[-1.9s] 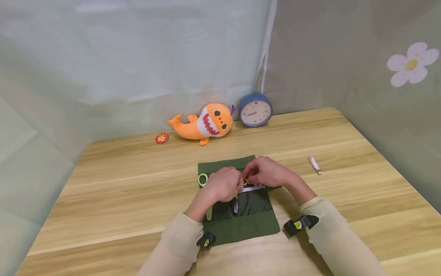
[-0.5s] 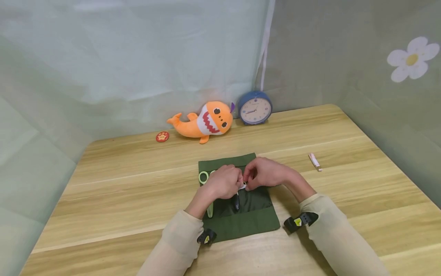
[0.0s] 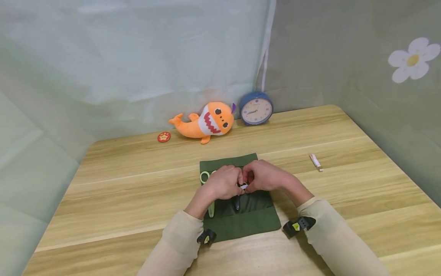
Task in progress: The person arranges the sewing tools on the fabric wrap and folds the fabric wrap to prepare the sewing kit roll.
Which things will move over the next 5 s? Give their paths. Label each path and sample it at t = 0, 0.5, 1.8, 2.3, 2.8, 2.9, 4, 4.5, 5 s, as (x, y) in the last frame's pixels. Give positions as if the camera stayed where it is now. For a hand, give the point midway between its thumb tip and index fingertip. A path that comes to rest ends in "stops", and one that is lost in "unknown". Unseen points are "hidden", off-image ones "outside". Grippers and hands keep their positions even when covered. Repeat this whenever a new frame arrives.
small white needle case: (316, 162) (316, 162) (316, 162) (316, 162) (316, 162) (316, 161) (311, 159) (288, 156) (270, 163)
left hand: (234, 190) (234, 191) (233, 192) (235, 191) (235, 190) (236, 186) (248, 186) stops
right hand: (239, 189) (239, 189) (240, 190) (241, 186) (304, 153) (313, 156) (309, 165) (287, 162) (270, 162)

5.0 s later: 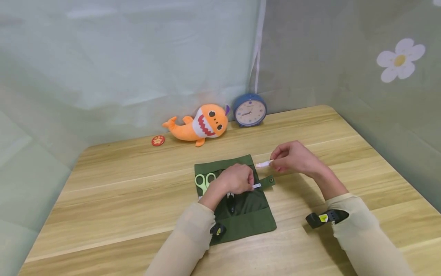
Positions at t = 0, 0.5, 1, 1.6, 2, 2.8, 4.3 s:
small white needle case: (264, 164) (262, 171) (258, 173) (255, 175) (254, 180) (256, 185) (255, 185)
left hand: (245, 190) (244, 188) (243, 186) (239, 186) (239, 186) (240, 185) (211, 163)
right hand: (264, 163) (257, 164) (254, 166) (249, 167) (246, 171) (247, 176) (256, 179)

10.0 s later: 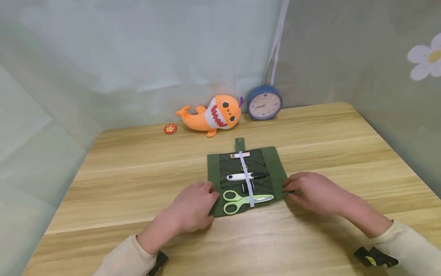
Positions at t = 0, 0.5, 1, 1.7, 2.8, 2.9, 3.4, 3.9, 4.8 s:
green fabric wrap: (247, 180) (247, 173) (247, 171) (246, 169) (246, 169) (246, 169) (246, 169) (246, 169) (245, 165)
left hand: (206, 209) (207, 203) (202, 193) (203, 179) (207, 179) (207, 179) (206, 182) (207, 190) (205, 179)
right hand: (280, 195) (279, 186) (279, 178) (272, 169) (268, 168) (268, 168) (273, 172) (276, 176) (274, 165)

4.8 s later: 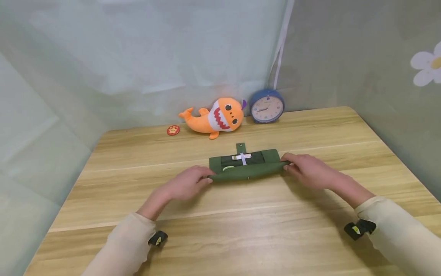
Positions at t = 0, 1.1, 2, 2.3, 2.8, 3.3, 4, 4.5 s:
left hand: (206, 180) (206, 160) (203, 168) (205, 157) (229, 158) stops
right hand: (276, 167) (272, 156) (265, 153) (265, 155) (260, 149) (234, 149) stops

